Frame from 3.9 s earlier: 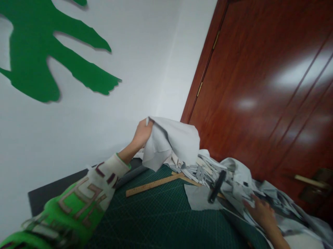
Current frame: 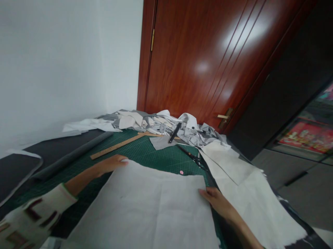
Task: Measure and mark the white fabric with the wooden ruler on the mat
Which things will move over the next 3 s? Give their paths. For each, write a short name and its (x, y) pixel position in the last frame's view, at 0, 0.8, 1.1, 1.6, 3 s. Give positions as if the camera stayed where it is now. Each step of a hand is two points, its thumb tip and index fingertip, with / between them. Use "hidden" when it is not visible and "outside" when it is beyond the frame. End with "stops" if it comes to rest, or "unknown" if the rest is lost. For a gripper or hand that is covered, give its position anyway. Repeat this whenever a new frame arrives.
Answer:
white fabric sheet: (153, 211) (155, 192) (150, 183) (157, 168) (154, 185)
left hand: (134, 164)/(130, 169) (133, 143)/(132, 146) (129, 142)/(127, 143) (119, 158)/(114, 161) unknown
right hand: (198, 189)/(199, 202) (197, 164)/(198, 167) (187, 173)/(187, 171) (190, 139)/(189, 140) (181, 204)/(182, 181)

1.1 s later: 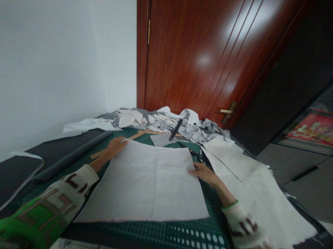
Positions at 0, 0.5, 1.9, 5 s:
white fabric sheet: (151, 181) (157, 167) (155, 184) (190, 161)
left hand: (129, 141)/(127, 142) (118, 158)/(113, 161) unknown
right hand: (188, 171)/(188, 169) (190, 136)/(190, 137) (183, 202)/(184, 179) (299, 140)/(302, 142)

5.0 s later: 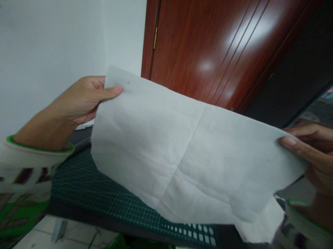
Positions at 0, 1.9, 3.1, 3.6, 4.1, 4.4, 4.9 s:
white fabric sheet: (185, 152) (150, 171) (142, 194) (141, 193) (155, 196) (151, 188) (151, 188)
wooden ruler: (119, 141) (119, 141) (119, 141) (119, 141) (119, 141) (119, 141) (126, 140)
left hand: (123, 91)/(127, 93) (88, 166)/(93, 166) unknown
right hand: (273, 137)/(276, 140) (198, 199)/(201, 208) (167, 195)/(161, 187) (172, 168)/(167, 163) (188, 160)/(188, 162) (200, 165)/(200, 169) (197, 170)/(197, 172)

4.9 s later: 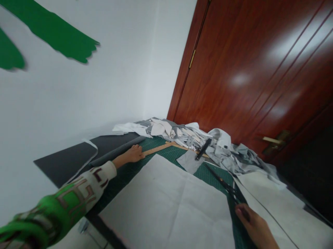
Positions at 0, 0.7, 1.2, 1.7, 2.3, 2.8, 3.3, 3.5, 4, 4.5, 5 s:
wooden ruler: (155, 149) (190, 173) (195, 181) (185, 176) (182, 173) (177, 168) stops
left hand: (146, 155)/(143, 154) (163, 164)/(155, 166) (174, 170)/(174, 169) (177, 191)/(186, 178) (177, 189)/(182, 175) (175, 184)/(179, 170) stops
right hand: (236, 209)/(235, 212) (242, 193)/(234, 192) (222, 191)/(226, 202) (213, 186)/(216, 195) (206, 189)/(205, 186) (201, 184)/(200, 182) stops

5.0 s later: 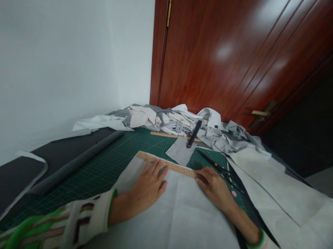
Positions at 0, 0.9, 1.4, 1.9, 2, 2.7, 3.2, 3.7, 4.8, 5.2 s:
wooden ruler: (168, 165) (168, 165) (166, 176) (167, 170) (168, 170) (168, 168) (167, 167) (167, 167) (167, 167) (172, 165)
right hand: (198, 178)/(194, 174) (199, 179)/(196, 176) (198, 186)/(194, 183) (196, 182)/(193, 179) (196, 181)/(194, 179) (194, 180)/(194, 176) (193, 180)/(194, 176) (194, 179)/(193, 176) (197, 180)/(193, 177) (252, 191)/(246, 194)

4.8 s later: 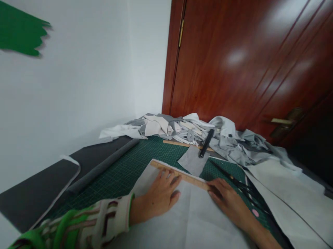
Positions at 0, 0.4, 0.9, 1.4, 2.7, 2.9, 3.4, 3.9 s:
wooden ruler: (180, 175) (185, 173) (185, 173) (187, 177) (184, 177) (174, 172) (159, 166) (169, 171)
pink tailor's chalk: (255, 213) (255, 213) (258, 210) (251, 211) (174, 157) (160, 160) (156, 161) (163, 165)
left hand: (180, 194)/(183, 178) (178, 186)/(182, 175) (178, 185)/(183, 174) (181, 191)/(183, 176) (182, 193)/(176, 174) (181, 195)/(175, 174) (180, 198)/(176, 174) (179, 198)/(175, 174)
right hand: (211, 191)/(207, 188) (278, 211)/(272, 214) (262, 206)/(266, 211) (252, 206)/(252, 208) (174, 158)/(178, 163) (162, 159)/(161, 163) (157, 160)/(157, 163) (164, 163)/(164, 166)

